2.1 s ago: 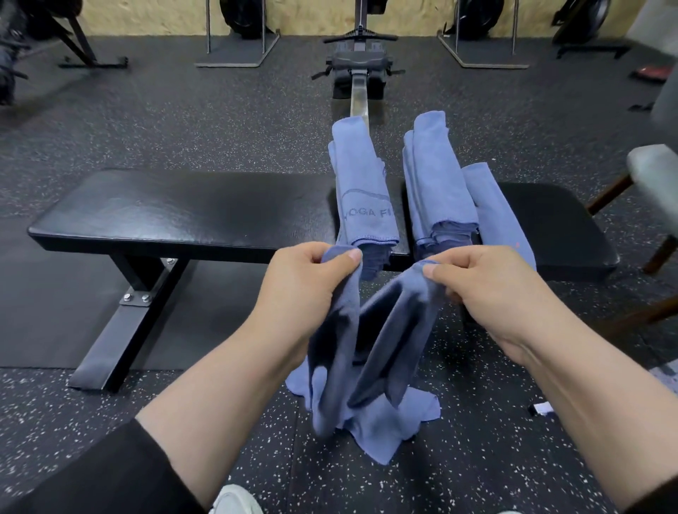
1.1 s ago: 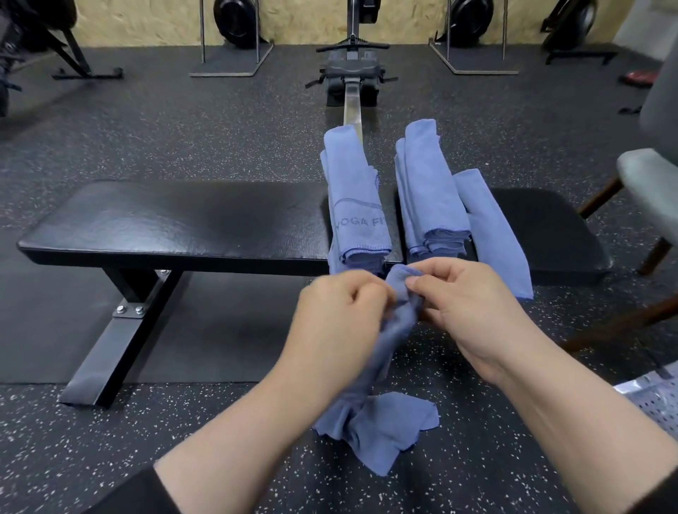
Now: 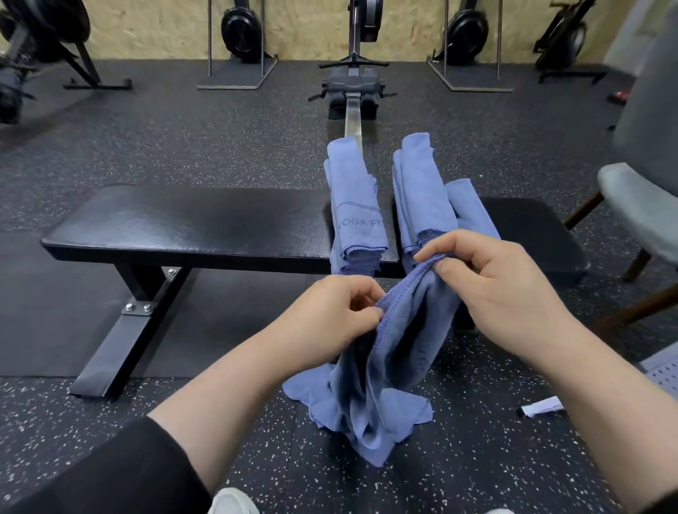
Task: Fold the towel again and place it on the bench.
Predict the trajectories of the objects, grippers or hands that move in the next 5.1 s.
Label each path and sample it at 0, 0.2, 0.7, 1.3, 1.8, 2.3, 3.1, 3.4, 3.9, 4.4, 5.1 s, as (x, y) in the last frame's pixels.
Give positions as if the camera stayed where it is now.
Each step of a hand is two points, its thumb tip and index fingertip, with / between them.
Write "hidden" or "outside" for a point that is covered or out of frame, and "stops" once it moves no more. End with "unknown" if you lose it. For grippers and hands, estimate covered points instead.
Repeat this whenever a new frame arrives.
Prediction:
blue microfiber towel: (392, 350) (398, 340) (401, 315) (386, 339) (357, 359) (364, 407) (390, 343) (382, 337) (376, 374) (390, 340) (374, 360)
left hand: (379, 312)/(383, 319) (337, 308)/(338, 318) (235, 286)/(248, 291) (238, 275)/(258, 276) (329, 260)/(322, 279) (405, 280)/(386, 290) (267, 286)/(247, 313) (262, 264)/(261, 293) (385, 277)/(378, 299) (392, 282)/(404, 271) (388, 283)/(384, 282)
right hand: (440, 259)/(419, 265) (458, 244)/(433, 246) (550, 251)/(525, 247) (532, 281)/(512, 282) (502, 323)/(490, 323) (386, 299)/(398, 318) (525, 253)/(514, 272) (513, 260)/(512, 287) (410, 275)/(392, 291) (402, 272)/(380, 280) (399, 278)/(374, 297)

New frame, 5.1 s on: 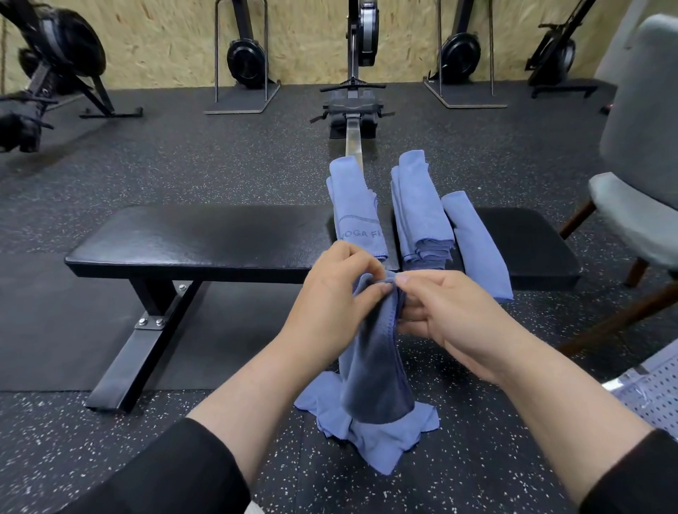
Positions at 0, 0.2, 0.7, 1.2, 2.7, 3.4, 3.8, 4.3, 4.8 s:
blue microfiber towel: (376, 355) (378, 344) (399, 358) (399, 305) (367, 298) (321, 281) (298, 293) (309, 269) (309, 255)
left hand: (387, 286)/(383, 284) (390, 282)/(384, 288) (355, 303)/(345, 314) (355, 257)/(353, 232) (370, 230)/(365, 233) (278, 180)/(282, 182) (238, 179)/(246, 181) (275, 176)/(278, 183) (290, 198)/(279, 188)
right hand: (396, 281)/(375, 298) (399, 287)/(377, 294) (456, 280)/(450, 300) (472, 251)/(460, 262) (359, 278)/(361, 265) (296, 317)/(306, 317) (288, 352)/(297, 337) (316, 319)/(320, 324) (304, 284)/(299, 284)

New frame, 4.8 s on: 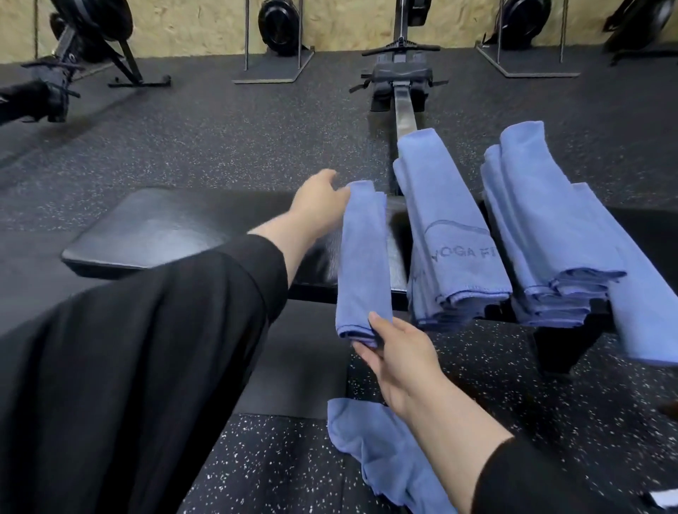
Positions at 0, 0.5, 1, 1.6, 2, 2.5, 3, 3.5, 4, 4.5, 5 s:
blue microfiber towel: (363, 263) (366, 248) (361, 253) stops
blue microfiber towel: (383, 450) (383, 450) (383, 450) (417, 462) (415, 463) (412, 463) outside outside (618, 496) outside (550, 444)
left hand: (349, 187)/(332, 172) (396, 298)/(381, 306) (404, 478)/(406, 469) (369, 474)/(365, 472) (374, 478)/(368, 473) (417, 466)/(402, 445) (508, 467)/(491, 481) outside/(666, 503) (550, 297)/(526, 382) outside/(649, 386) (580, 338)/(546, 380)
right hand: (368, 316)/(361, 317) (411, 384)/(404, 388) outside/(472, 486) (411, 505)/(400, 485) (420, 511)/(403, 488) (433, 453)/(423, 444) (558, 445)/(537, 456) outside outside outside/(675, 395) outside

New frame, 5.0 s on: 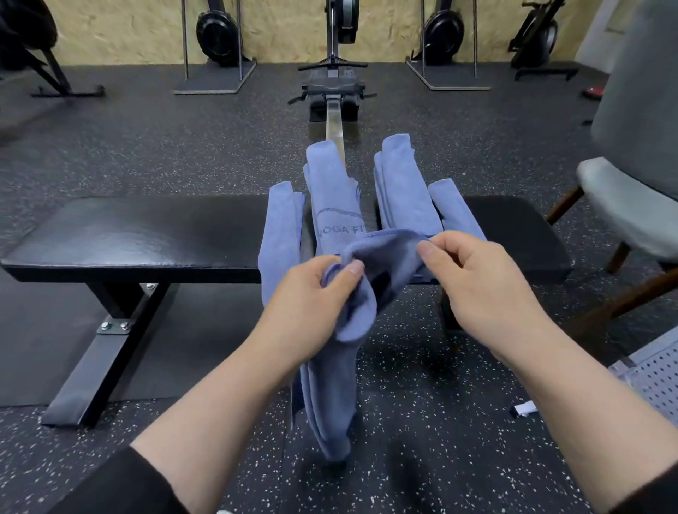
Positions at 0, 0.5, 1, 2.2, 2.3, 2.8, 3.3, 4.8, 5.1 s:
blue microfiber towel: (350, 323) (380, 359) (368, 358) (372, 367) (368, 366) (376, 307) (345, 383) (351, 339) (348, 347)
left hand: (356, 260)/(348, 289) (362, 262)/(376, 276) (362, 264)/(382, 265) (375, 284)/(368, 298) (374, 278)/(355, 286) (331, 278)/(300, 303) (364, 294)/(337, 302) (340, 272)/(355, 290) (348, 268)/(349, 296)
right hand: (423, 244)/(419, 270) (368, 284)/(360, 269) (366, 288)/(350, 279) (362, 305)/(353, 293) (361, 300)/(362, 306) (410, 252)/(413, 274) (355, 306)/(349, 314) (360, 288)/(354, 269) (364, 284)/(355, 272)

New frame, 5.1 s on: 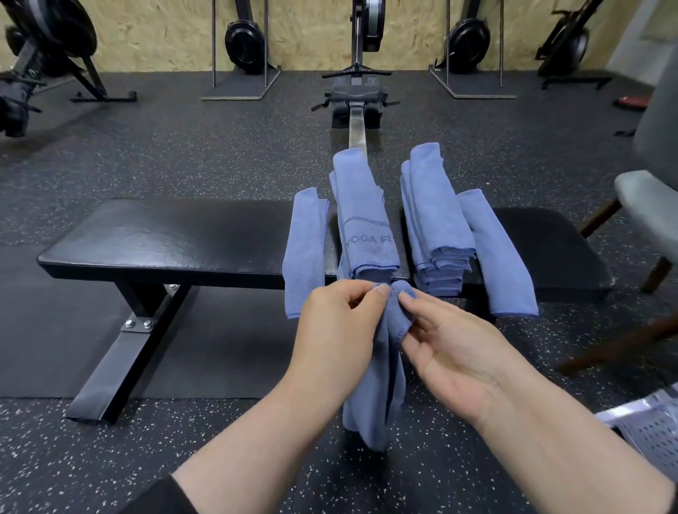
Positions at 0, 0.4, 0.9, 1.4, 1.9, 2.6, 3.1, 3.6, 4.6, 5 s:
blue microfiber towel: (381, 366) (381, 377) (395, 358) (409, 381) (425, 353) (434, 394) (393, 388) (371, 482) (409, 375) (411, 387)
left hand: (382, 282)/(381, 311) (392, 292)/(407, 298) (366, 280)/(385, 273) (336, 345)/(341, 360) (248, 324)/(278, 330) (240, 316)/(259, 319) (289, 247)/(274, 282) (483, 322)/(446, 314) (279, 314)/(258, 340) (297, 293)/(276, 313)
right hand: (396, 299)/(386, 285) (396, 299)/(375, 294) (412, 304)/(391, 304) (491, 261)/(464, 255) (618, 280)/(592, 274) (663, 316)/(622, 306) (607, 341)/(572, 347) (415, 375)/(422, 368) (590, 298)/(589, 313) (564, 306)/(569, 330)

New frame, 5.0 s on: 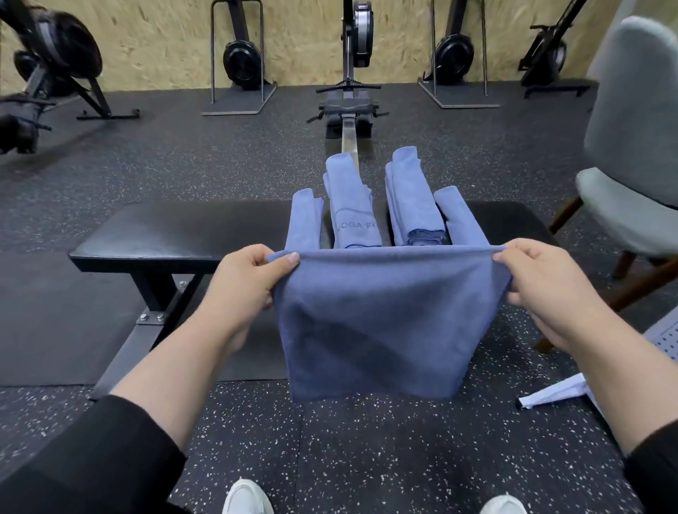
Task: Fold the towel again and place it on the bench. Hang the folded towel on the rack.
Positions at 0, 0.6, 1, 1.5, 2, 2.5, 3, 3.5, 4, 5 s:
blue microfiber towel: (383, 320) (387, 291) (391, 280) (391, 313) (385, 281) (379, 306) (384, 268) (389, 273) (413, 298) outside
left hand: (297, 255)/(282, 269) (389, 249)/(388, 264) (392, 261)/(378, 285) (357, 294)/(347, 299) (348, 263)/(331, 262) (356, 249)/(338, 263) (372, 233)/(393, 248) (391, 275)/(392, 272) (412, 291)/(413, 289) outside
right hand: (493, 256)/(499, 275) (397, 263)/(378, 270) (405, 262)/(390, 263) (416, 267)/(396, 268) (423, 249)/(424, 246) (401, 256)/(402, 248) (382, 253)/(380, 233) (429, 216)/(423, 206) (488, 221)/(488, 206) outside

